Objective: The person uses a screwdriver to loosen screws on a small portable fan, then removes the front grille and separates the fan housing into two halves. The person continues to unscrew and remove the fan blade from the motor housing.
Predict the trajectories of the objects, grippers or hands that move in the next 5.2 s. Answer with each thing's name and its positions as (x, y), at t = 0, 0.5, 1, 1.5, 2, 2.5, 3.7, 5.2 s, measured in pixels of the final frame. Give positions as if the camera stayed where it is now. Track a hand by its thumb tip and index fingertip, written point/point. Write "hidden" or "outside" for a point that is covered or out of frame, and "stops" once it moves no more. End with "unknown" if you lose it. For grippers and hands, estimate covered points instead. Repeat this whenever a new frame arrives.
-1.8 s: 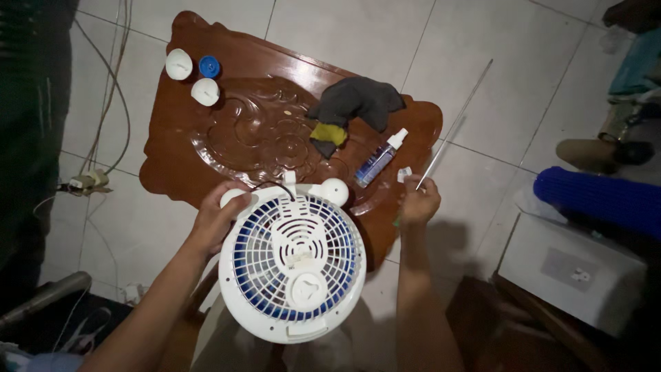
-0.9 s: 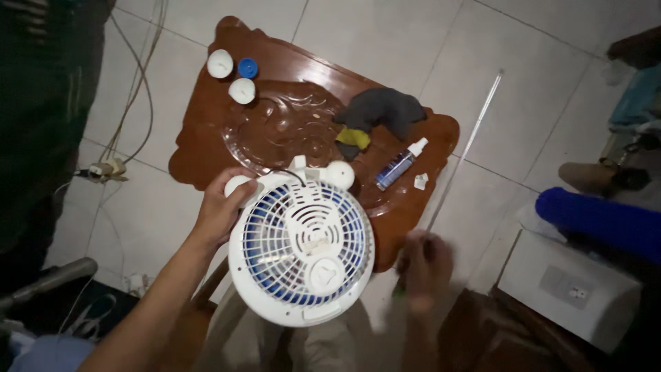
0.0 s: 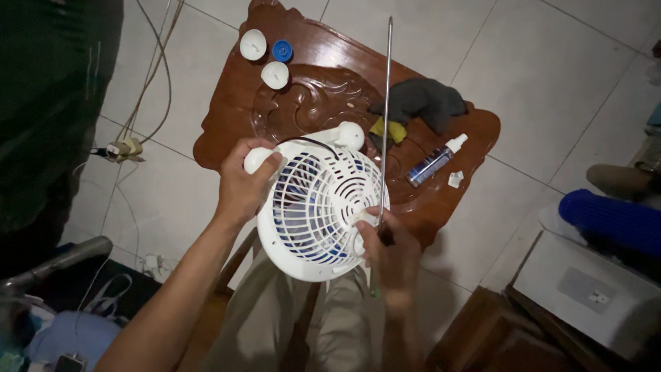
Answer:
small white and blue fan: (322, 207) (318, 206) (282, 184) (281, 174) (288, 169) (290, 173) (273, 241) (154, 240)
long green-handled screwdriver: (384, 155) (415, 163) (363, 148) (344, 123) (372, 128) (351, 132) (405, 270) (389, 182)
left hand: (278, 157)/(273, 150) (286, 163)/(275, 148) (277, 160)/(266, 136) (279, 127)/(272, 105) (263, 166)/(264, 124) (250, 175)/(262, 158) (188, 235)/(210, 218) (125, 298)/(84, 181)
right hand: (360, 225)/(367, 211) (388, 228)/(386, 213) (376, 241)/(372, 212) (322, 215)/(336, 199) (332, 206)/(349, 193) (341, 211)/(344, 194) (527, 351)/(501, 288) (455, 260)/(440, 238)

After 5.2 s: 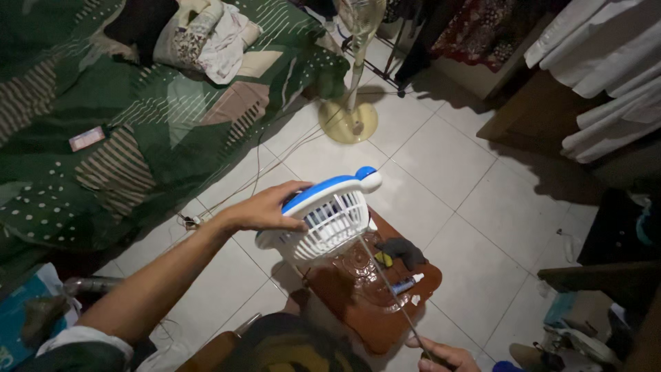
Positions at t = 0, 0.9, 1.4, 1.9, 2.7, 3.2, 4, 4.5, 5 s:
small white and blue fan: (325, 217) (316, 223) (305, 229) (305, 226) (304, 233) (309, 233) (298, 237) stops
long green-handled screwdriver: (390, 289) (387, 280) (396, 262) (401, 271) (402, 258) (401, 277) (392, 282) (390, 274) (386, 286)
left hand: (303, 231)/(312, 187) (296, 228)/(293, 201) (292, 225)/(286, 204) (290, 219)/(287, 200) (292, 217)/(286, 203) (297, 224)/(295, 203) (291, 229)/(288, 208) stops
right hand: (424, 361)/(414, 345) (444, 346)/(435, 361) (454, 323)/(438, 280) (454, 313)/(447, 321) (446, 295)/(453, 287) (452, 319)/(444, 336) (438, 329)/(429, 337) (434, 321)/(439, 317) (426, 339)/(420, 343)

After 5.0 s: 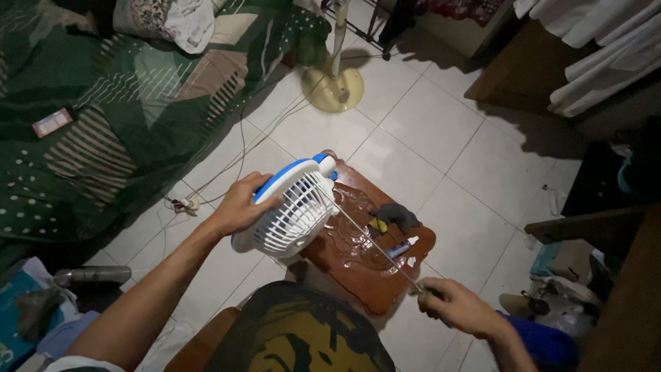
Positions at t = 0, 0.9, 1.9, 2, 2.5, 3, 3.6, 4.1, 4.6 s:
long green-handled screwdriver: (379, 249) (377, 230) (377, 238) (376, 245) (377, 237) stops
right hand: (418, 296)/(413, 300) (422, 276)/(428, 269) (421, 282)/(422, 274) (420, 294)/(422, 295) (426, 289)/(430, 278) (429, 284)/(437, 275) (431, 267)/(438, 266) (428, 275)/(431, 253) (429, 279)/(428, 260)

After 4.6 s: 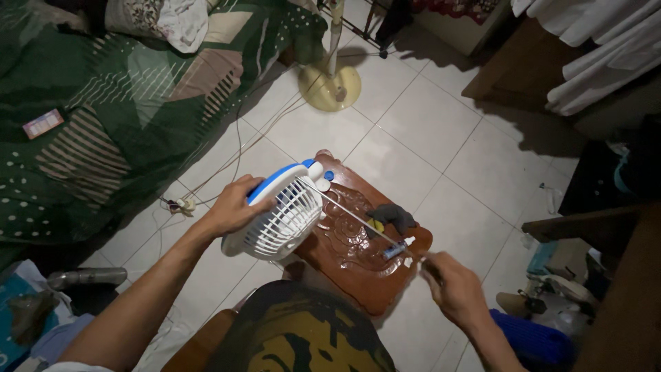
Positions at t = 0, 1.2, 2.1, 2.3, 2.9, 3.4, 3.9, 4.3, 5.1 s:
small white and blue fan: (276, 212) (272, 209) (268, 208) (267, 206) (271, 207) (271, 210) (292, 226) (304, 213) (318, 202)
long green-handled screwdriver: (372, 228) (366, 231) (369, 224) (370, 228) (375, 221) (412, 219) (405, 194) (395, 194) (360, 203)
left hand: (273, 205)/(268, 189) (270, 203)/(264, 185) (263, 199)/(258, 182) (263, 199)/(259, 180) (266, 200)/(262, 181) (256, 203)/(255, 190) (247, 203)/(262, 203) (285, 211)/(289, 193) (327, 226)/(325, 200)
right hand: (423, 273)/(422, 253) (417, 275)/(410, 274) (427, 268)/(427, 256) (422, 277)/(423, 266) (434, 254)/(437, 249) (437, 265)/(444, 259) (396, 257)/(395, 260) (389, 251)/(386, 251) (353, 246)/(348, 245)

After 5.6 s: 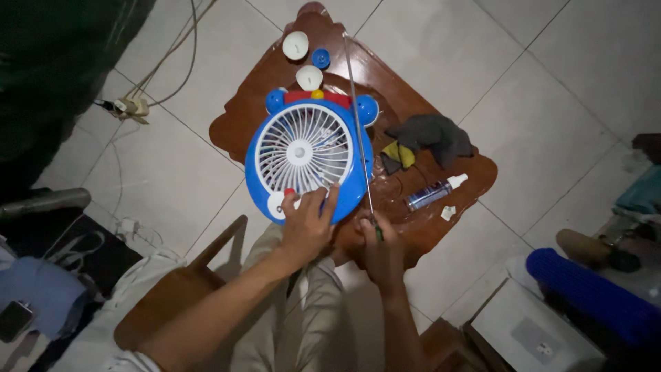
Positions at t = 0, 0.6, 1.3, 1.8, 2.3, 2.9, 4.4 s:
small white and blue fan: (308, 157) (304, 151) (292, 161) (259, 163) (222, 140) (202, 121) (181, 107)
long green-handled screwdriver: (362, 145) (385, 146) (396, 172) (399, 172) (395, 170) (390, 178) (391, 179)
left hand: (332, 216)/(336, 186) (327, 215)/(332, 184) (294, 229)/(287, 184) (244, 219)/(220, 179) (190, 176)/(175, 135) (154, 137)/(159, 105) (124, 112)/(137, 86)
right hand: (366, 223)/(361, 220) (373, 217)/(371, 216) (382, 222)/(388, 224) (382, 222)/(398, 218) (385, 227)/(394, 227) (375, 234)/(379, 233) (305, 215)/(338, 210)

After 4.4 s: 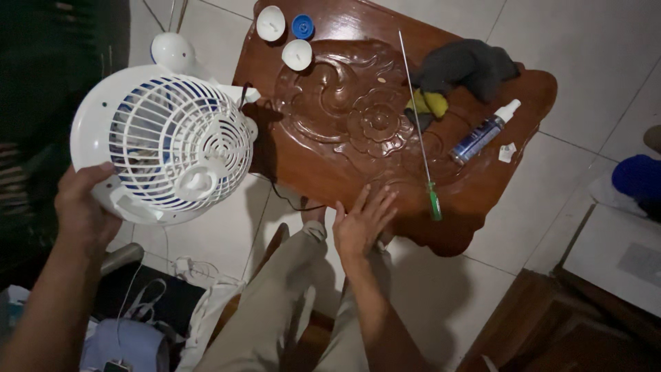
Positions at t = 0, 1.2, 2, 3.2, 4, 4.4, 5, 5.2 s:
small white and blue fan: (163, 143) (165, 164) (166, 180) (259, 270) (300, 309) (309, 316) stops
long green-handled screwdriver: (418, 126) (418, 126) (418, 126) (443, 210) (408, 175) (433, 190) (437, 181) (435, 178)
left hand: (108, 170)/(113, 139) (112, 196)/(122, 177) (111, 216)/(128, 196) (199, 283)/(217, 277) (260, 315)/(267, 312) (278, 315)/(272, 305) (277, 316)/(275, 308) (272, 322)/(262, 316)
right hand: (338, 204)/(371, 185) (325, 194)/(343, 168) (325, 195)/(339, 173) (415, 277)/(425, 271) (415, 237)/(426, 226) (414, 257)/(424, 250) (418, 241)/(434, 234) (422, 207)/(439, 200)

